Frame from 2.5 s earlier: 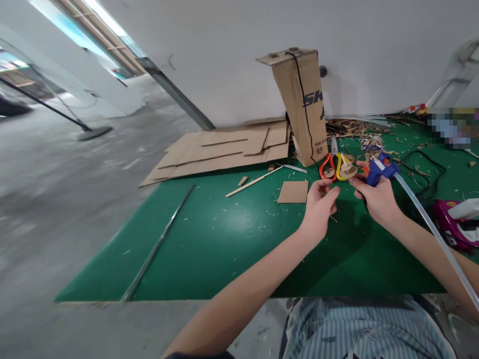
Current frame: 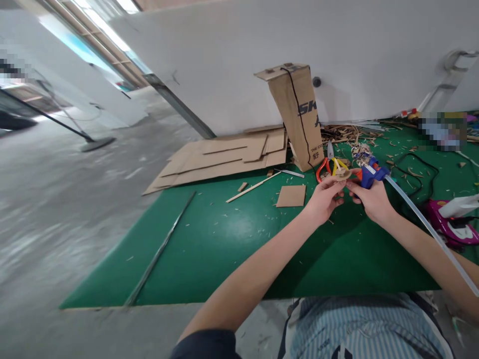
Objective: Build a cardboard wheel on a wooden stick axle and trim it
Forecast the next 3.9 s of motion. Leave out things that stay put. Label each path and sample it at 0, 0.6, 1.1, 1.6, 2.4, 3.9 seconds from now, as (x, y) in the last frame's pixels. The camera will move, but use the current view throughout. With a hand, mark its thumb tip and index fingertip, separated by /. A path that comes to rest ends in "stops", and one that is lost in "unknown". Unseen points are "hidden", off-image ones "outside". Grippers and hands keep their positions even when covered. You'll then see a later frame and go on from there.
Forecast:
cardboard wheel on a wooden stick axle: (343, 176) (319, 164) (323, 167) stops
left hand: (349, 181)/(345, 181) (327, 168)/(321, 173) (330, 170)/(326, 176) (330, 170)/(326, 178) (329, 169)/(327, 177) (327, 169)/(326, 175)
right hand: (343, 184)/(349, 173) (347, 177)/(353, 183) unknown

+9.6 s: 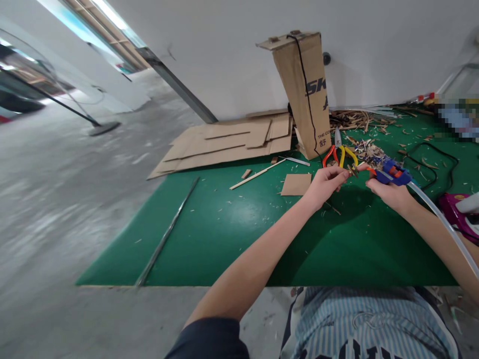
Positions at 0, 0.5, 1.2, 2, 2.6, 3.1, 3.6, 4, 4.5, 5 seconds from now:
blue hot glue gun: (390, 174) (388, 175) (385, 176) (384, 175) (387, 173) (389, 171) (389, 159) stops
cardboard wheel on a wooden stick axle: (352, 171) (352, 171) (351, 171) (351, 172) (349, 171) (332, 157) (330, 158) (345, 169) stops
left hand: (353, 173)/(347, 182) (351, 172)/(348, 181) (353, 172)/(348, 178) (353, 173)/(349, 179) (352, 172)/(348, 176) (333, 160)/(332, 160) (329, 160)/(328, 161) (341, 173)/(342, 171) stops
right hand: (366, 182)/(362, 173) (366, 183)/(371, 180) (364, 184)/(368, 181) (364, 187)/(365, 181) unknown

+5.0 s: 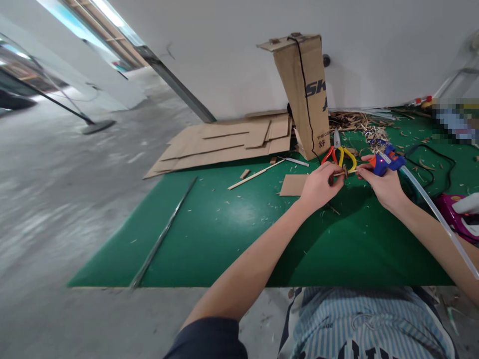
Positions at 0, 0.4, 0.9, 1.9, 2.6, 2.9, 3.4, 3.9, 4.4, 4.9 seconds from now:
blue hot glue gun: (387, 161) (387, 161) (387, 161) (386, 161) (378, 163) (377, 165) stops
cardboard wheel on a wooden stick axle: (345, 173) (346, 173) (347, 173) (343, 169) (332, 154) stops
left hand: (340, 177)/(343, 174) (340, 176)/(344, 176) (341, 179)/(343, 174) (337, 173)/(338, 172) (326, 158)/(324, 158) stops
right hand: (357, 169)/(363, 160) (357, 170)/(362, 161) (357, 169)/(363, 161) (357, 169)/(362, 162) (355, 175)/(364, 178) (356, 176)/(364, 179) (354, 179)/(364, 181) (352, 181)/(365, 181) (353, 182)/(366, 183) (354, 180)/(361, 180)

